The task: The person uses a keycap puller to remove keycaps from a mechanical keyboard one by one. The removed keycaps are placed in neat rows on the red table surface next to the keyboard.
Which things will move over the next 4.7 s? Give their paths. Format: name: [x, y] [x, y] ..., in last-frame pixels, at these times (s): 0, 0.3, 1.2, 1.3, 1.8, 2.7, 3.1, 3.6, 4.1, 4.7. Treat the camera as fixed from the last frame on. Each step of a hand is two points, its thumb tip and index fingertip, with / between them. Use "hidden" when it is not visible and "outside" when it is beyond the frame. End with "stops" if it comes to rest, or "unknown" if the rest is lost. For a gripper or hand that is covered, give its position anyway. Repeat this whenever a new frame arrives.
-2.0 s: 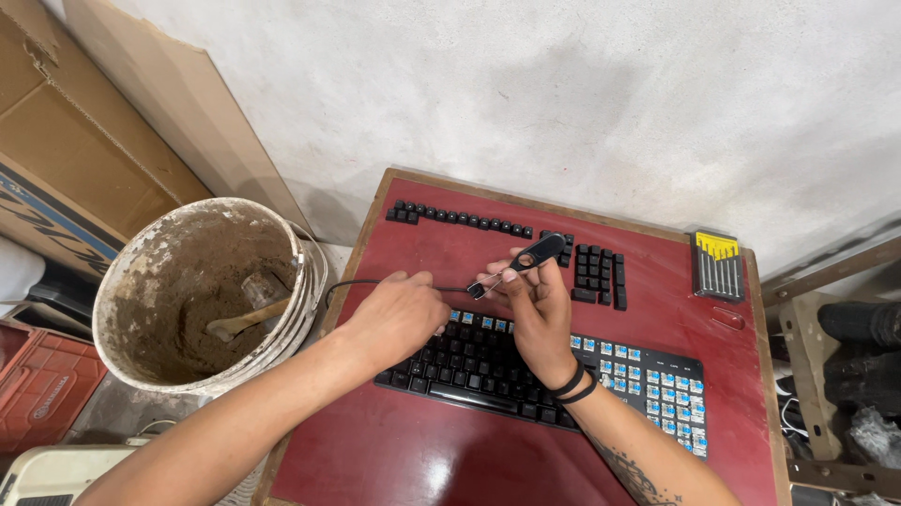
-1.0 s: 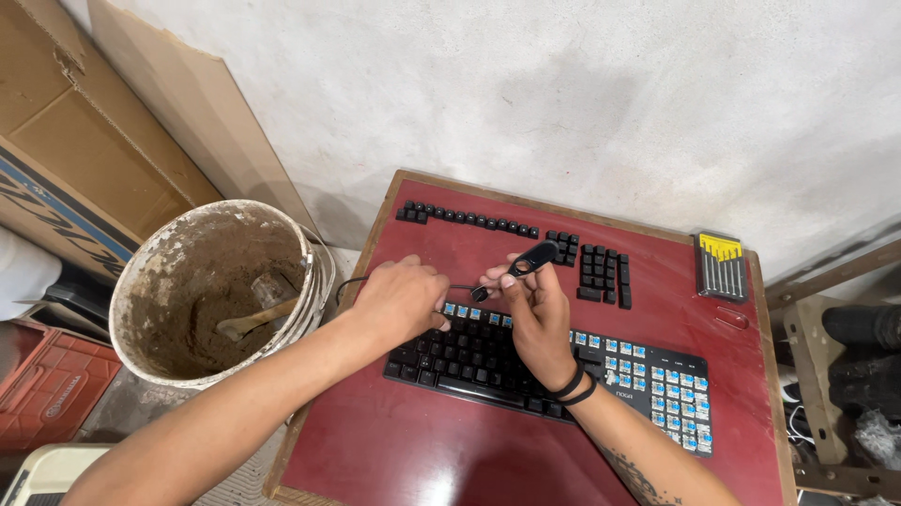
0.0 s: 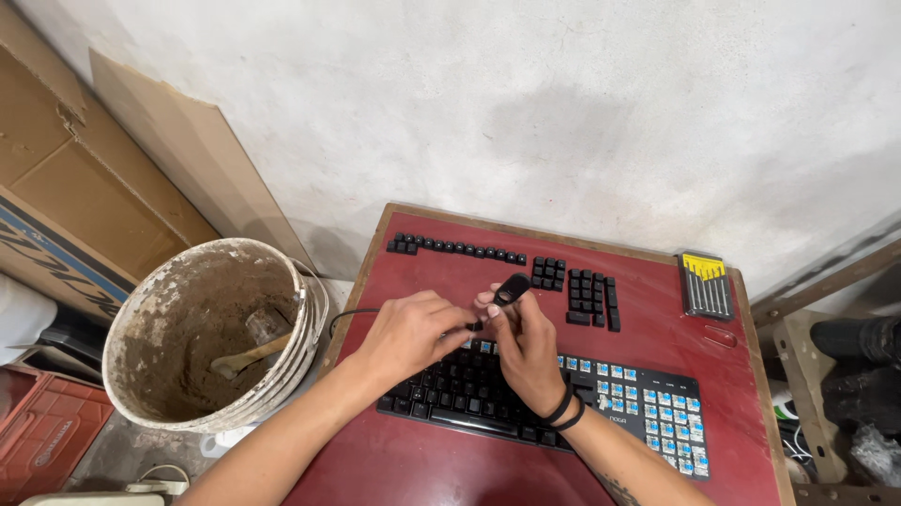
black keycap puller: [508, 292] [512, 291] [507, 295] [507, 295] [504, 297] [481, 308] [457, 328] [455, 342] [480, 321] [508, 293]
black keycap: [474, 326] [441, 302] [424, 284] [426, 269] [424, 263] [420, 252] stops
black keycap: hidden hidden hidden hidden hidden hidden hidden hidden [446, 354] [463, 334]
left hand: [468, 332]/[463, 324] [437, 308]/[430, 304] [418, 283]/[409, 289] [423, 272]/[412, 276] [421, 254]/[415, 254] [439, 343]/[443, 337] [434, 353]/[439, 348] [433, 355]/[438, 348] [432, 354]/[439, 346] [460, 342]/[468, 314]
right hand: [493, 307]/[489, 287] [498, 306]/[495, 288] [493, 310]/[489, 292] [494, 311]/[489, 293] [491, 312]/[486, 297] [466, 330]/[462, 308] [447, 343]/[444, 334] [447, 348]/[444, 350] [466, 334]/[458, 327] [490, 311]/[487, 292]

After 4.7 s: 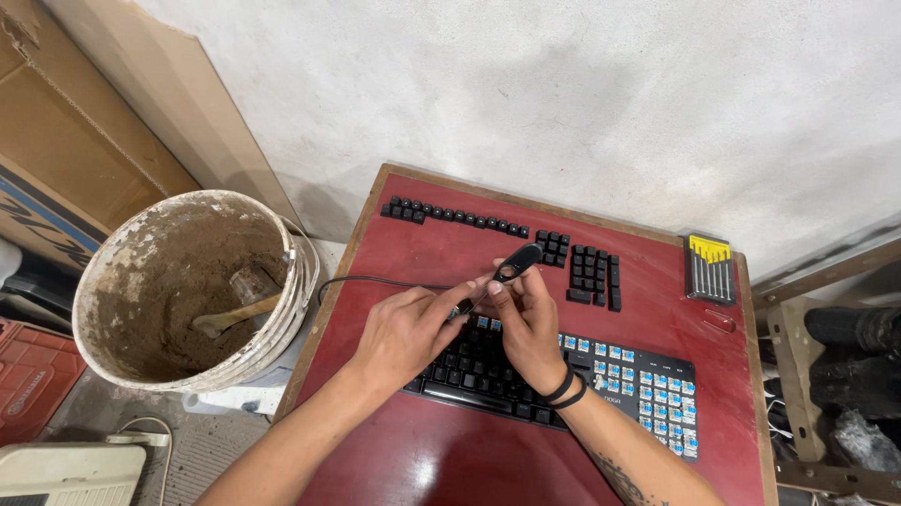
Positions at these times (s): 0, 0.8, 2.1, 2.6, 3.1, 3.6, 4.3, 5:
black keycap puller: [514, 266] [532, 259] stops
black keycap: [463, 306] [481, 293] stops
left hand: [459, 314]/[470, 286] [441, 327]/[442, 323] [448, 335]/[440, 322] [448, 329]/[442, 329] [445, 330]/[440, 323] [442, 328]/[443, 327] [442, 337]/[439, 336] [443, 329]/[439, 292]
right hand: [493, 284]/[491, 264] [513, 274]/[511, 257] stops

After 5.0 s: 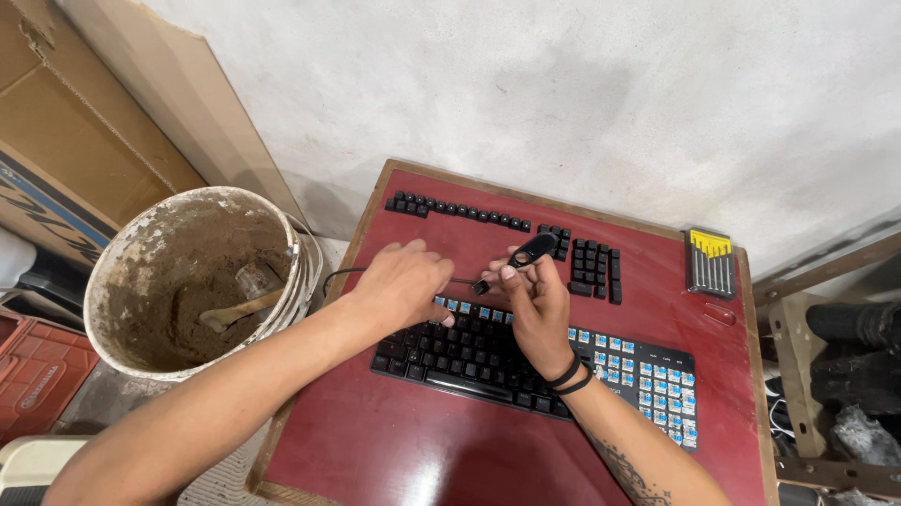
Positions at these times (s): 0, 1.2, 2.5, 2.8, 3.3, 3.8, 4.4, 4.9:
black keycap puller: [529, 253] [521, 257] [521, 260] [520, 260] [521, 260] [524, 257] [535, 260] [473, 296]
black keycap: [480, 287] [460, 285] [430, 218] stops
left hand: [443, 323]/[439, 286] [456, 291]/[456, 282] [423, 220]/[415, 221] [424, 225]/[411, 215] [416, 229]/[394, 224] [439, 294]/[427, 295] [442, 321]/[447, 314] [440, 318]/[444, 313]
right hand: [508, 267]/[508, 250] [504, 272]/[504, 253] [502, 278]/[500, 263] [503, 276]/[499, 261] [503, 276]/[499, 261] [508, 272]/[503, 262] [516, 285]/[519, 254] [462, 309]/[457, 294]

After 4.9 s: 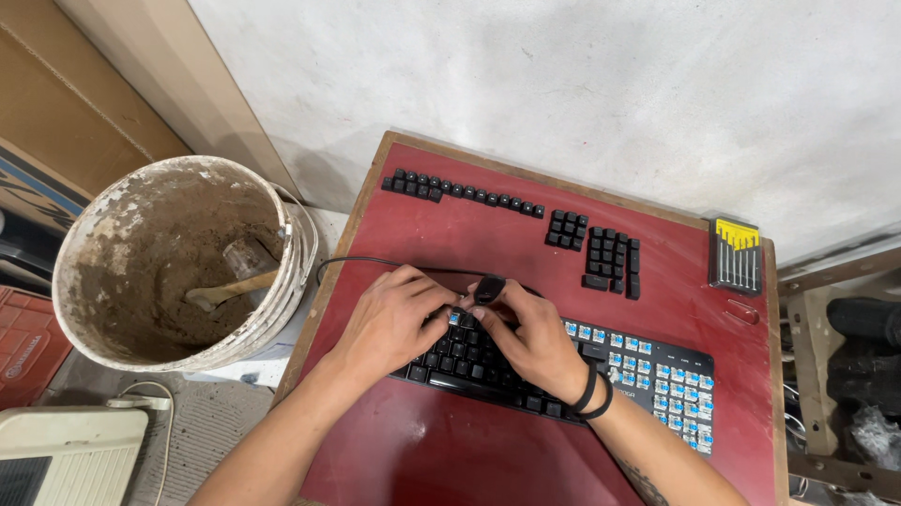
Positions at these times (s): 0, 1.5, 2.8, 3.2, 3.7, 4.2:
black keycap puller: [487, 291] [524, 274] [527, 267] stops
black keycap: hidden [484, 304] [442, 234] hidden hidden hidden
left hand: [448, 311]/[452, 306] [484, 318]/[483, 291] [438, 240]/[422, 240] [444, 209]/[440, 214] [442, 201]/[434, 206] [444, 208]/[442, 198]
right hand: [475, 306]/[468, 288] [507, 290]/[503, 265] [511, 288]/[507, 268] [509, 290]/[504, 276] stops

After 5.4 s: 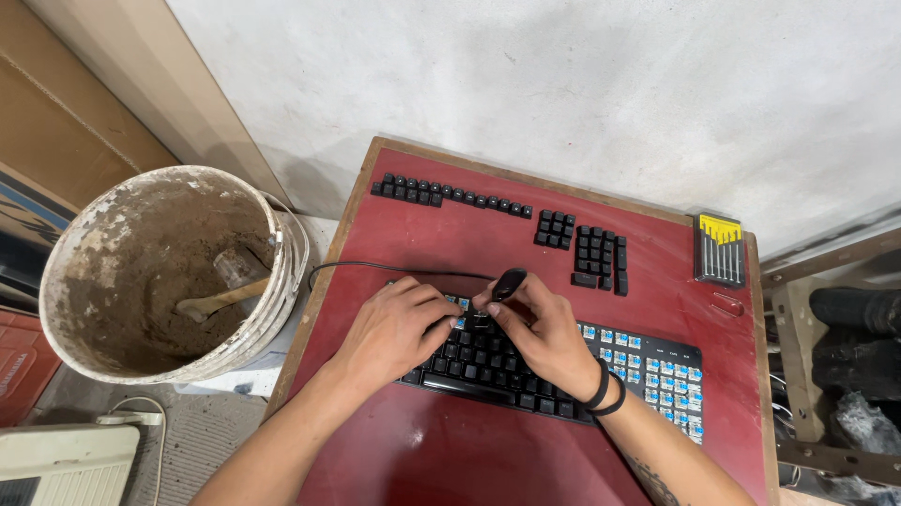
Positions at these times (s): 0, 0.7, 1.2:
black keycap puller: [505, 287] [483, 307] [519, 289]
right hand: [489, 305]/[486, 291] [475, 316]/[473, 305] [497, 302]/[489, 290]

